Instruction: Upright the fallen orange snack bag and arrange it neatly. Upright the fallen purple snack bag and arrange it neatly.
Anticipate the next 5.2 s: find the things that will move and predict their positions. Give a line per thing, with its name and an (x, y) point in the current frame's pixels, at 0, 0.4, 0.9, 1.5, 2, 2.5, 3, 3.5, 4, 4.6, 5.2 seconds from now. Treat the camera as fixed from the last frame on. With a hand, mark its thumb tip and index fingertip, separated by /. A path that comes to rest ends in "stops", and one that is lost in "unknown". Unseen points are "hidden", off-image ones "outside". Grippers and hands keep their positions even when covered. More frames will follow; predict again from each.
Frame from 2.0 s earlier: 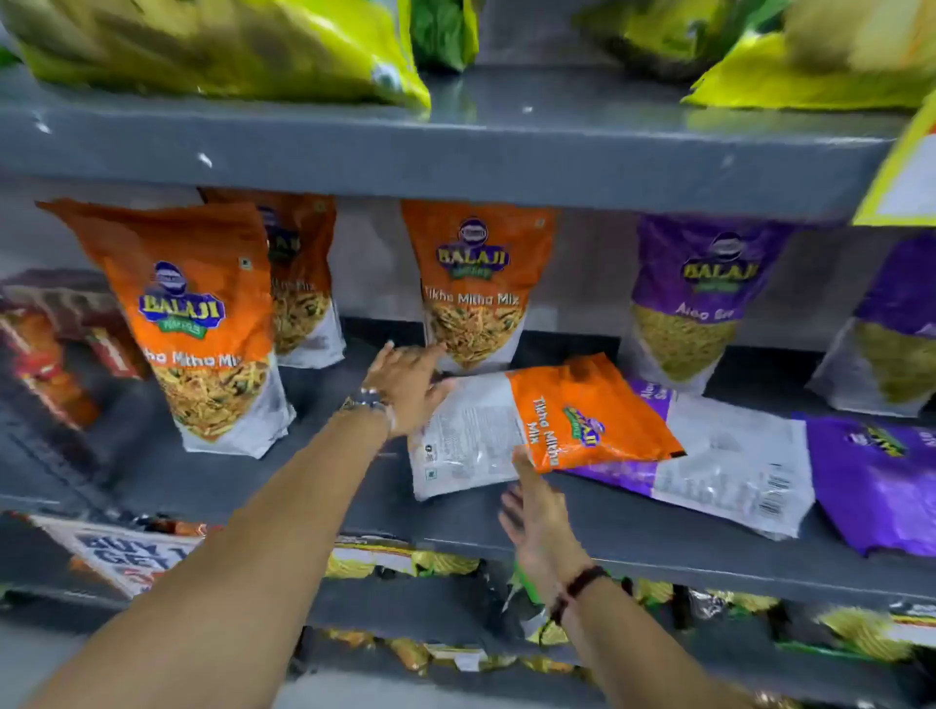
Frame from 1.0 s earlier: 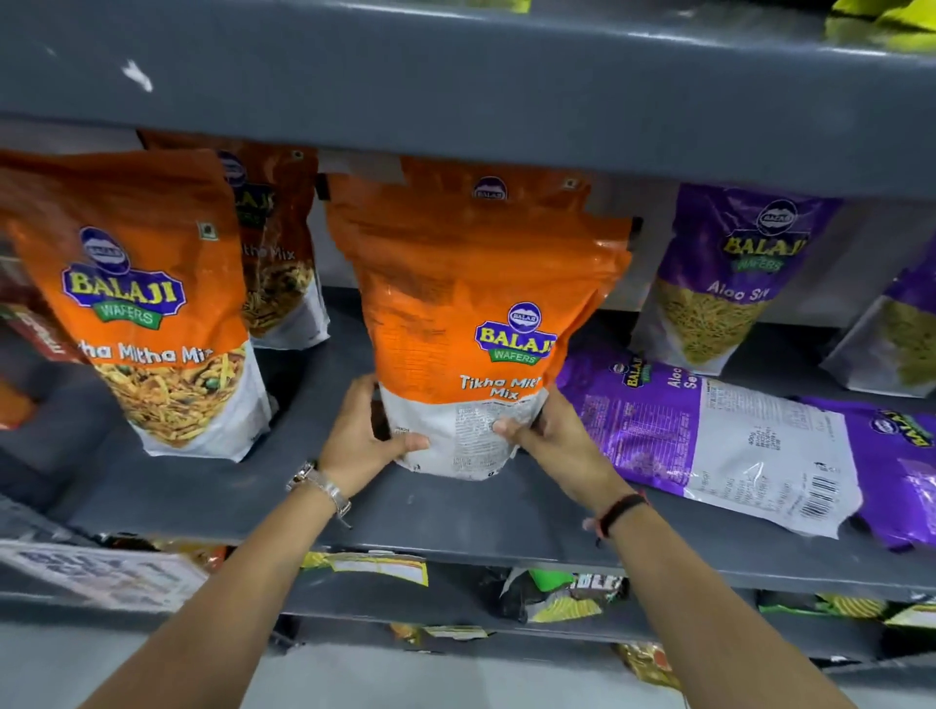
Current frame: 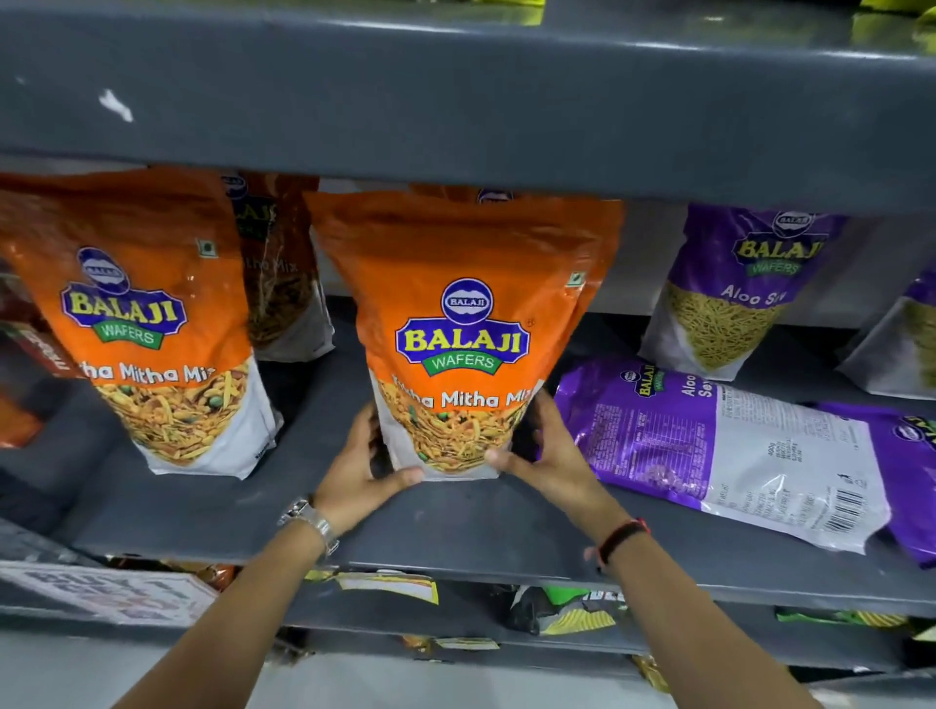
purple Balaji Aloo Sev bag: (717, 450) (717, 450) (679, 446) (674, 428) (721, 352) (758, 368) (725, 356) (736, 361) (774, 360) stops
purple Balaji Aloo Sev bag: (907, 479) (907, 479) (907, 479) (907, 479) (907, 479) (907, 479) (907, 479) (907, 479) (857, 474) (828, 470) (889, 360)
left hand: (435, 478)/(391, 398) (424, 459)/(384, 388) (686, 489)/(650, 487) (719, 450)/(678, 427) (763, 486)/(681, 410) (823, 516)/(716, 428) (757, 482)/(673, 411) (695, 449)/(630, 394) outside outside outside
right hand: (480, 450)/(502, 387) (466, 457)/(505, 397) (747, 398)/(741, 395) (795, 436)/(773, 392) (766, 467)/(776, 412) (855, 409)/(756, 389) (766, 441)/(766, 365) (778, 450)/(809, 390) outside outside outside

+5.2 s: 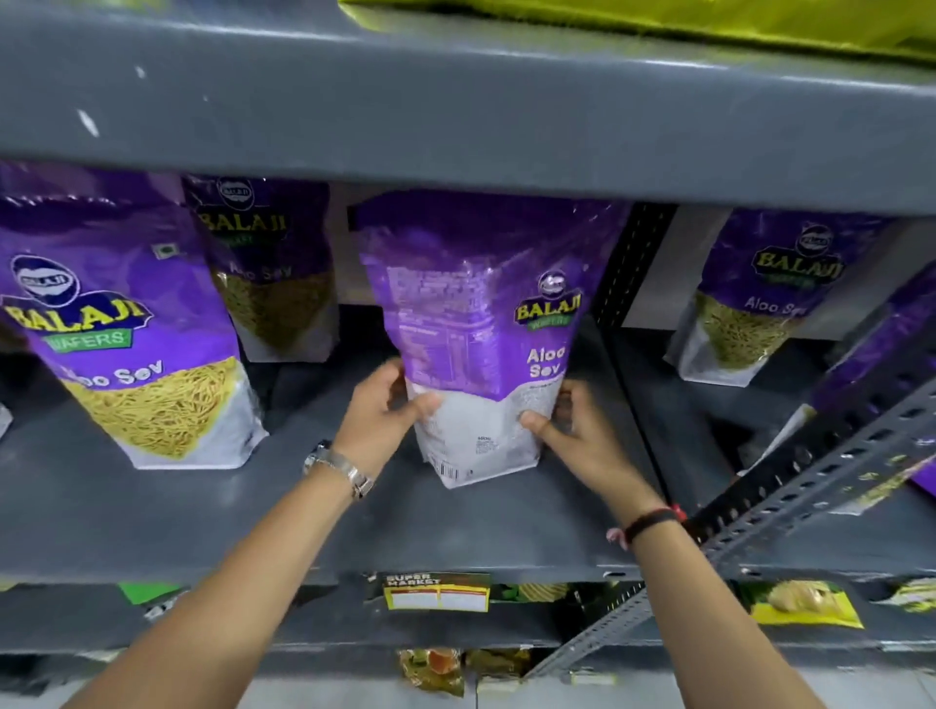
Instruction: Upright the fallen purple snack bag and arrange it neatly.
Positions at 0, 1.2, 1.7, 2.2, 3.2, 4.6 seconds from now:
purple Balaji Aloo Sev bag: (110, 325) (110, 325) (110, 325) (110, 325) (110, 325) (201, 363)
purple Balaji Aloo Sev bag: (486, 336) (507, 360) (497, 339) (535, 363) (556, 373) (556, 373)
left hand: (445, 398)/(440, 365) (524, 484)/(455, 402) (470, 473)/(438, 398) (485, 490)/(456, 435) (109, 475)/(75, 429) (182, 504)/(157, 430)
right hand: (512, 418)/(539, 391) (570, 385)/(543, 367) (503, 477)/(529, 411) (535, 509)/(555, 441) (276, 476)/(313, 422) (242, 487)/(318, 439)

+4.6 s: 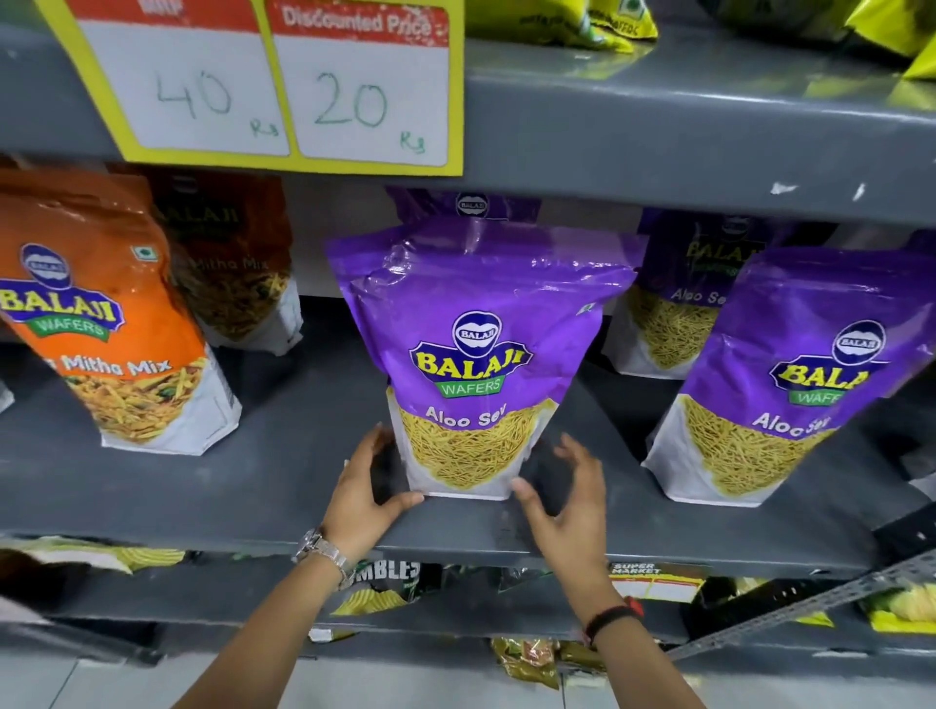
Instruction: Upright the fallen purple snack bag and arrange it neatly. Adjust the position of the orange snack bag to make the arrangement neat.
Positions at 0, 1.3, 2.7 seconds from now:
orange Balaji Tikha Mitha Mix bag: (99, 314) (188, 344) (222, 351)
left hand: (422, 490)/(389, 421) (154, 477)/(139, 424) outside
right hand: (511, 476)/(551, 434) (198, 486)/(251, 426) outside

